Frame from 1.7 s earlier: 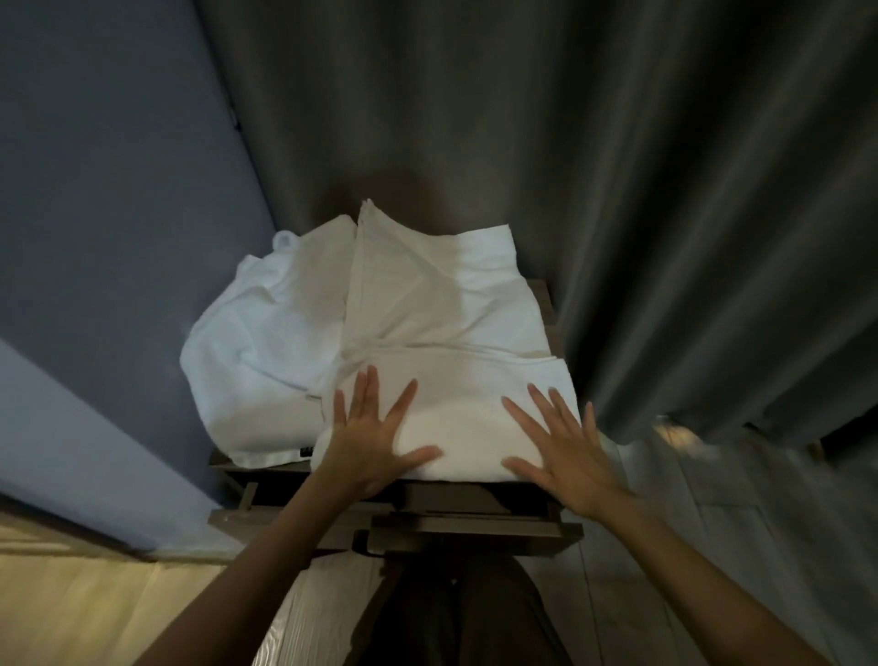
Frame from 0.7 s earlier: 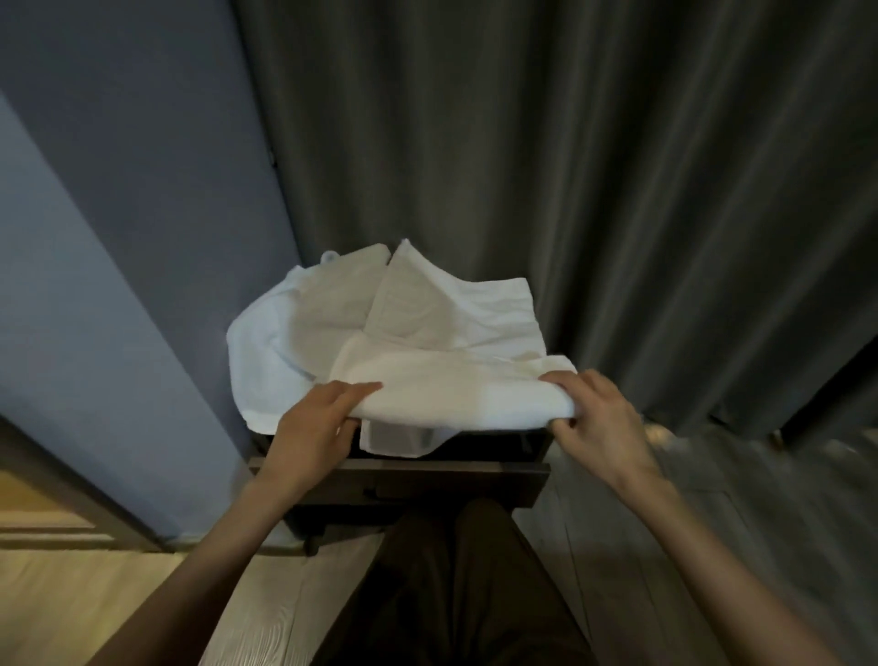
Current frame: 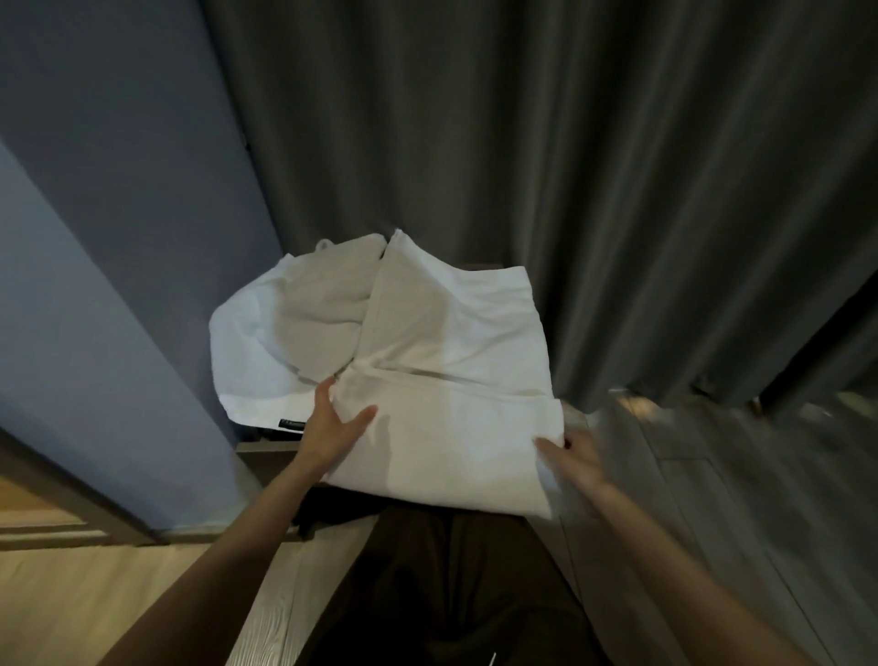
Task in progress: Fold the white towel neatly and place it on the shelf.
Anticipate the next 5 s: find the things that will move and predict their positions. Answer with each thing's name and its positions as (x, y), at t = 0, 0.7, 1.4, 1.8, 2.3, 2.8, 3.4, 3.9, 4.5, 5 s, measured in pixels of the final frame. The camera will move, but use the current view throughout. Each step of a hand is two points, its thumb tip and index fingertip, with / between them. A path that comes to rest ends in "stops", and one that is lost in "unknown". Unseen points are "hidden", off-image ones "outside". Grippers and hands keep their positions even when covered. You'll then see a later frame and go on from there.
folded white towel: (450, 387) (450, 357) (452, 356) (452, 360) (457, 341) (469, 293) (463, 310) (470, 312) (482, 221) (408, 164)
left hand: (375, 409)/(339, 382) (357, 324)/(362, 334) (418, 437)/(421, 391) (378, 446)/(404, 392) (363, 349)/(348, 327) (407, 226)/(378, 218) (426, 266)/(400, 258) (436, 270)/(408, 257) (427, 198)/(401, 203) (308, 121)/(284, 169)
right hand: (537, 440)/(541, 439) (546, 360)/(544, 358) (499, 429)/(495, 398) (525, 476)/(512, 409) (555, 381)/(572, 348) (576, 273)/(587, 271) (520, 297)/(528, 319) (522, 306)/(538, 316) (559, 179)/(578, 190) (492, 96)/(509, 112)

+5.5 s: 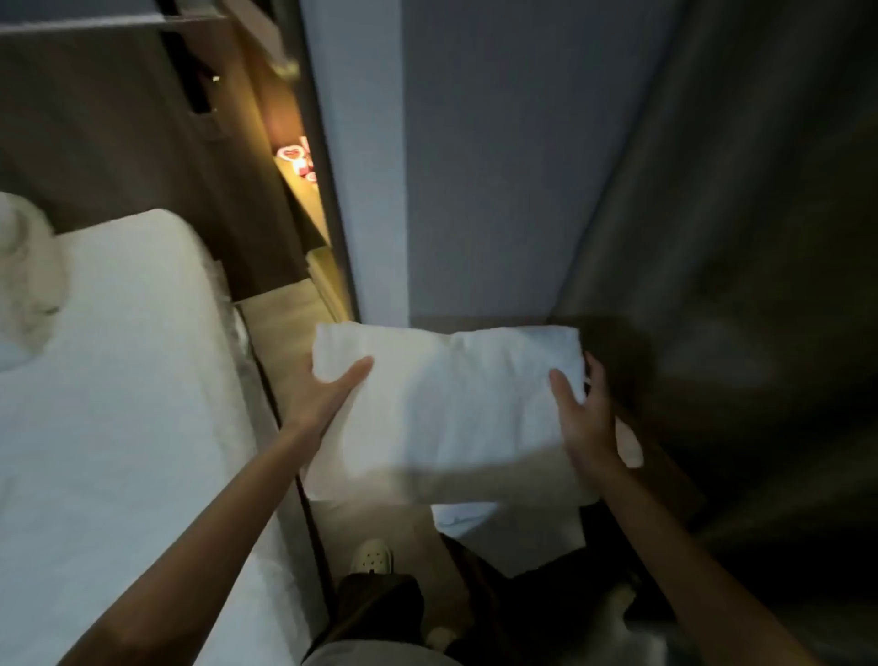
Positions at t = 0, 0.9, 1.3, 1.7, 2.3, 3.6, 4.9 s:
folded white towel: (449, 416) (189, 274) (188, 203) (224, 162) (292, 167) (310, 213) (329, 211)
left hand: (370, 357)/(343, 347) (95, 240)/(58, 243) (114, 173)/(77, 179) (169, 129)/(149, 134) (268, 125)/(270, 129) (286, 200)/(298, 206) (311, 199)/(331, 186)
right hand: (554, 368)/(582, 349) (269, 226)/(283, 214) (250, 162)/(265, 158) (280, 136)/(297, 136) (342, 154)/(361, 151) (309, 196)/(323, 192) (309, 229)/(315, 204)

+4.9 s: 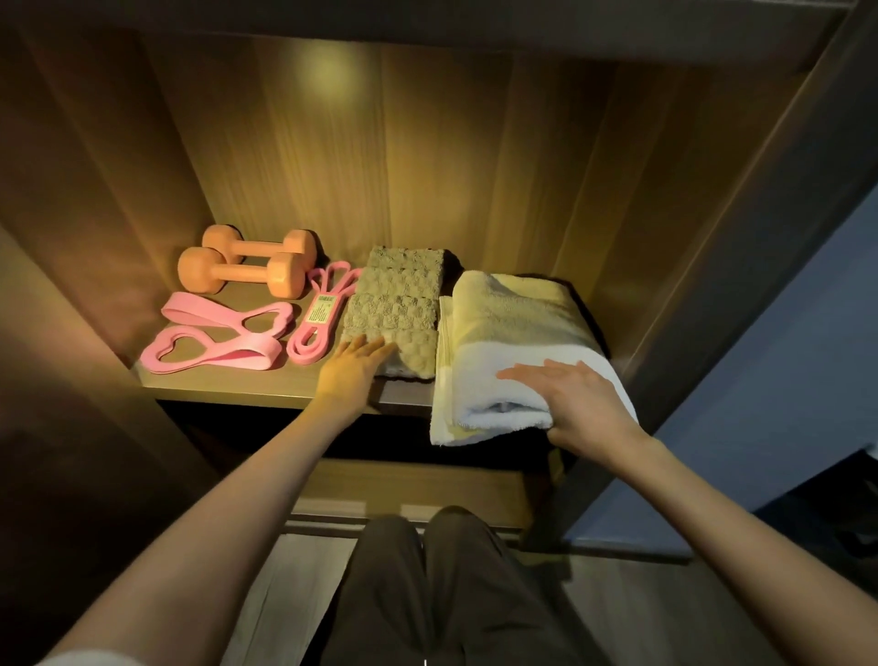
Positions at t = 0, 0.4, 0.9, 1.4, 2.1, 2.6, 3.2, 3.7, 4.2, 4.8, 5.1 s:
folded white towel: (521, 357) (516, 343) (509, 314) (511, 313) (505, 322) (515, 315) (515, 315) (515, 315) (515, 315) (515, 315) hidden
left hand: (367, 385)/(393, 332) (396, 352)/(400, 320) (414, 353)/(409, 322) (422, 337)/(419, 311) (419, 339)/(417, 313) (449, 332)/(443, 310) (523, 407)/(520, 356) (577, 324)/(574, 285) (742, 278)/(751, 244) outside outside
right hand: (538, 415)/(499, 365) (530, 411)/(487, 361) (517, 385)/(481, 332) (477, 337)/(482, 303) (463, 293)/(471, 272) (524, 349)/(517, 325) (575, 428)/(578, 385) (620, 373)/(616, 344) (864, 305)/(869, 263) outside outside

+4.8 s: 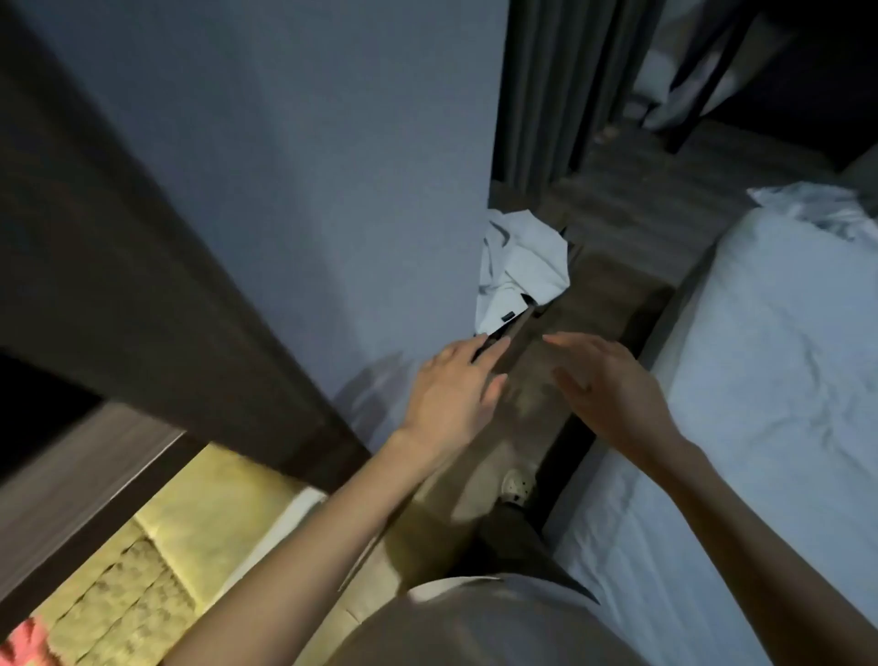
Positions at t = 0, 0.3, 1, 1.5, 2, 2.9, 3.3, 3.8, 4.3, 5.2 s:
crumpled white towel with black label: (519, 268) (519, 268) (519, 268) (519, 268) (519, 268) (535, 231) (519, 254) (497, 264) (524, 240) (550, 230)
left hand: (502, 370)/(505, 329) (555, 265)/(553, 238) (540, 182)/(531, 170) (503, 203)/(484, 200) (509, 253)/(485, 252) (535, 203)/(525, 209) (543, 265)/(522, 247) (545, 302)/(515, 304) (524, 279)/(523, 284) (546, 217)/(533, 218)
right hand: (559, 369)/(546, 341) (617, 275)/(609, 254) (607, 181)/(592, 170) (552, 166)/(534, 165) (516, 218)/(500, 222) (558, 163)/(562, 162) (567, 231)/(559, 236) (556, 288)/(540, 280) (580, 162)/(579, 160) (581, 177)/(579, 174)

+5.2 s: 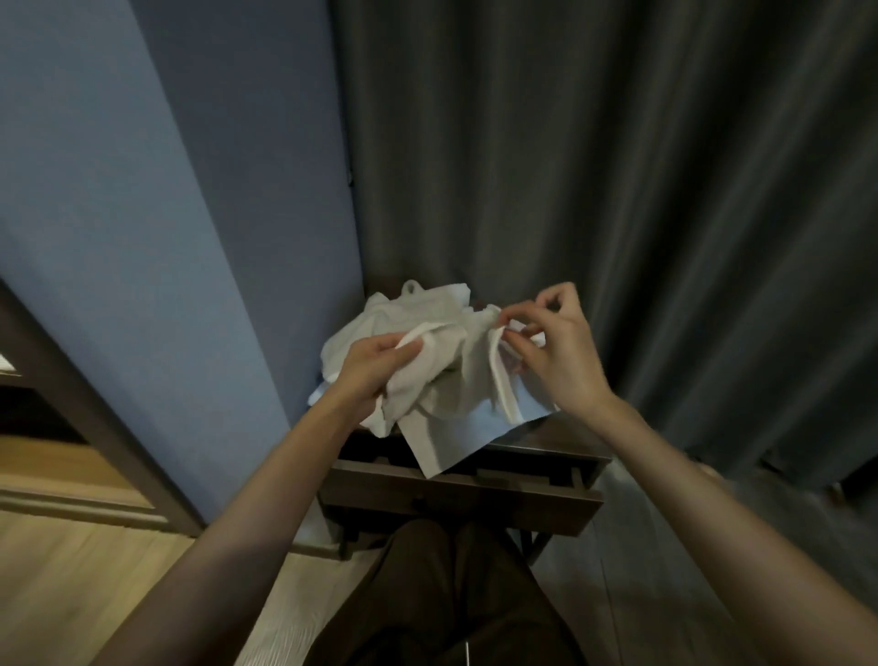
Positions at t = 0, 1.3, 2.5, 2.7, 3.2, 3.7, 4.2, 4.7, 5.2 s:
crumpled white towel with black label: (428, 371) (427, 362) (678, 368) (652, 369) (633, 402) (654, 415) (594, 351) (496, 239) (489, 286)
left hand: (420, 341)/(421, 335) (483, 345)/(492, 327) (676, 259)/(683, 238) (640, 346)/(630, 345) (605, 364)/(588, 321) (644, 376)/(603, 387) (529, 139)/(502, 179) outside (396, 63)/(393, 90)
right hand: (506, 330)/(500, 319) (505, 376)/(506, 351) outside outside (817, 98)/(814, 77) (843, 110)/(872, 83) outside outside outside

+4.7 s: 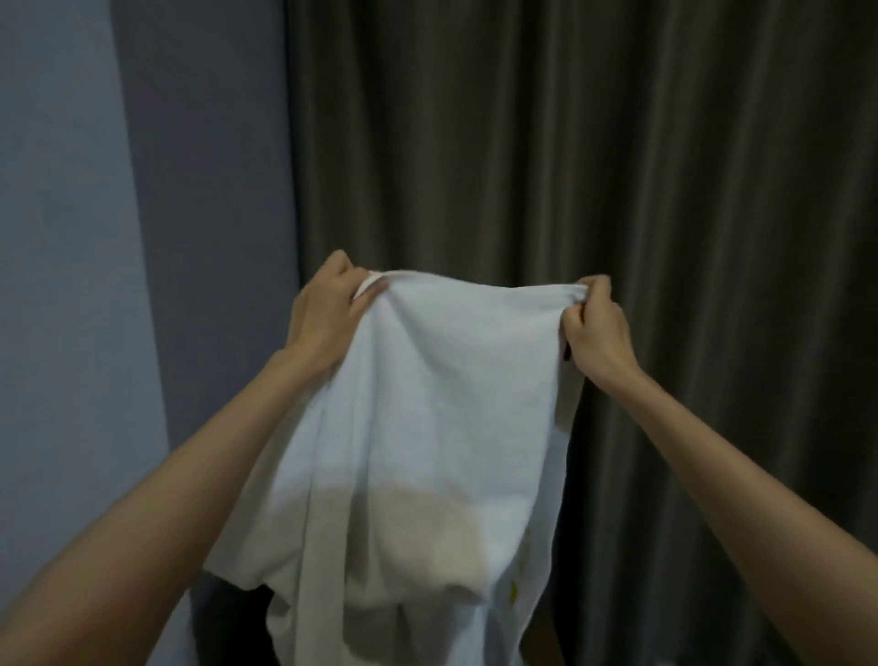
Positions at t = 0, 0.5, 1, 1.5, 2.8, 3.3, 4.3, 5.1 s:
crumpled white towel with black label: (418, 467) (413, 511) (426, 576) (432, 612) (450, 614) (443, 632) outside (487, 613)
left hand: (382, 278)/(366, 301) (338, 354)/(337, 366) (360, 410)/(344, 445) (374, 452)/(349, 477) (367, 466)/(367, 479) (372, 460)/(372, 478) (413, 503)/(416, 492) (387, 496)/(378, 500)
right hand: (573, 299)/(575, 287) (550, 313)/(540, 303) (523, 394)/(518, 383) (545, 416)/(540, 395) (575, 450)/(583, 423) (577, 471)/(585, 456) (429, 495)/(415, 498) (560, 372)/(558, 363)

